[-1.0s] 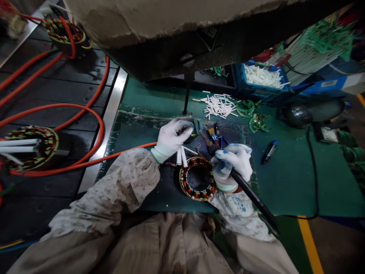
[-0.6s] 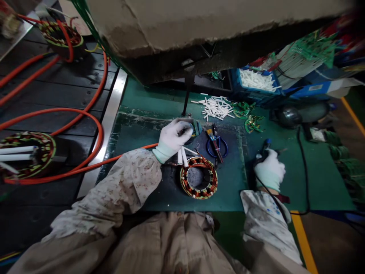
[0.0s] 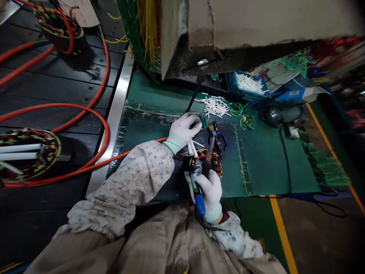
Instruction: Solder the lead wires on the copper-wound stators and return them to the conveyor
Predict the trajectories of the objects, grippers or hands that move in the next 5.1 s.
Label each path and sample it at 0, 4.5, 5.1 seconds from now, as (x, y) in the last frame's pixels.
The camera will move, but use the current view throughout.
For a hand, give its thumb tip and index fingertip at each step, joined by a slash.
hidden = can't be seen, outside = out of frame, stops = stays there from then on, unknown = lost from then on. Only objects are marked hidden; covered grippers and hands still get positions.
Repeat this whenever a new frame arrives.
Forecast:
black soldering iron: (206, 169) (174, 151) (203, 164)
copper-wound stator with orange cable: (204, 166) outside outside
copper-wound stator with orange cable: (59, 27) (157, 149) (193, 159)
blue-capped marker: (198, 196) (253, 145) (253, 145)
left hand: (199, 123)/(200, 125) (133, 151)/(140, 143) (163, 150)/(161, 148)
right hand: (194, 178)/(191, 176) (172, 152)/(165, 149) (200, 169)/(194, 167)

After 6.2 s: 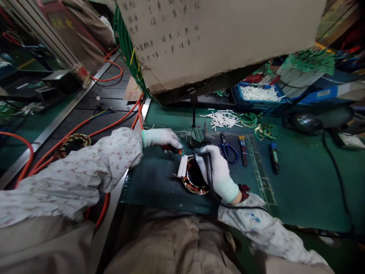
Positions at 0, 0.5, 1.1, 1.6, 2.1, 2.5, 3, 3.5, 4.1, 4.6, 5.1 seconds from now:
black soldering iron: (208, 158) (196, 154) (204, 149) (238, 138) (232, 141) (228, 145) (224, 152) (210, 151) (205, 153) (268, 156) (265, 128)
short white insulating sleeve: hidden hidden hidden (217, 129) (211, 131) (206, 139) (202, 146) hidden hidden hidden hidden
left hand: (182, 148)/(177, 152) (178, 131)/(177, 135) (189, 150)/(187, 153) (195, 155)/(202, 152) (206, 147)/(202, 152) (204, 147)/(203, 149) (202, 154)/(201, 153) (197, 152)/(194, 153) (189, 149)/(187, 152) (200, 140)/(198, 141) (194, 139)/(194, 141)
right hand: (199, 159)/(199, 154) (186, 151)/(188, 144) (194, 146)/(198, 143) (220, 133)/(232, 133) (215, 133)/(227, 131) (210, 140)/(219, 137) (206, 147)/(215, 143) (193, 156)/(204, 138) (198, 155)/(200, 149) (251, 160)/(260, 154) (264, 128)/(256, 120)

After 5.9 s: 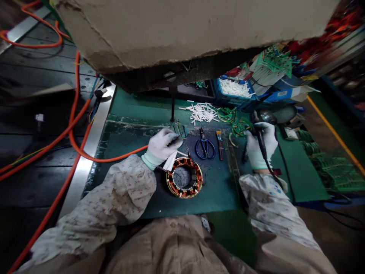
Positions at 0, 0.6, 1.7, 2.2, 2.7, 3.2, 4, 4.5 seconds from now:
black soldering iron: (259, 135) (191, 140) (227, 147) (222, 182) (219, 175) (197, 147) (221, 178) (190, 146)
curved green circuit board: (249, 131) (181, 133) (184, 133) stops
right hand: (244, 133)/(252, 127) (184, 139)/(184, 130) (213, 153)/(223, 142) (204, 171)/(201, 164) (203, 162)/(200, 156) (190, 146)/(190, 135) (204, 166)/(201, 158) (183, 146)/(180, 137)

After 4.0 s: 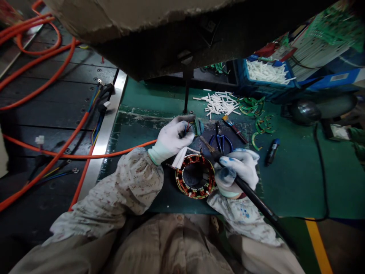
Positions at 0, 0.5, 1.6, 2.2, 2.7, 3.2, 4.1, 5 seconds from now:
black soldering iron: (240, 183) (204, 143) (219, 148) (218, 149) (218, 140) (223, 151) (237, 182) (197, 136)
blue-handled scissors: (220, 139) hidden (211, 153) (209, 148) (209, 133) stops
right hand: (218, 167)/(215, 156) (196, 143)/(192, 132) (210, 149)/(213, 134) (215, 144)/(216, 137) (209, 141)/(218, 125) unknown

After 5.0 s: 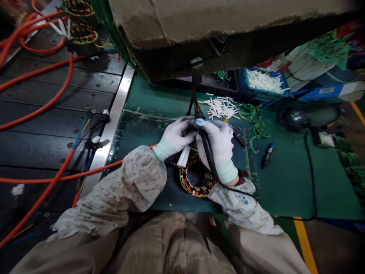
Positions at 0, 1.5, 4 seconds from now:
black soldering iron: (203, 137) (243, 175) (238, 178)
right hand: (202, 132)/(200, 124) (229, 159)/(222, 153) (227, 160)/(218, 152)

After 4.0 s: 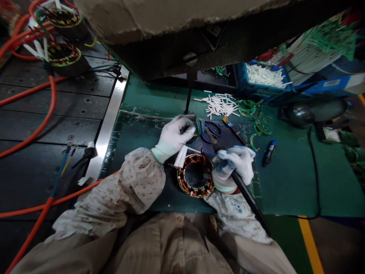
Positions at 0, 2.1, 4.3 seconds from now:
black soldering iron: (236, 178) (215, 121) (236, 135)
left hand: (192, 128)/(192, 130) (203, 207)/(215, 196) unknown
right hand: (224, 160)/(215, 151) (215, 116)/(216, 104) (232, 133)/(235, 123)

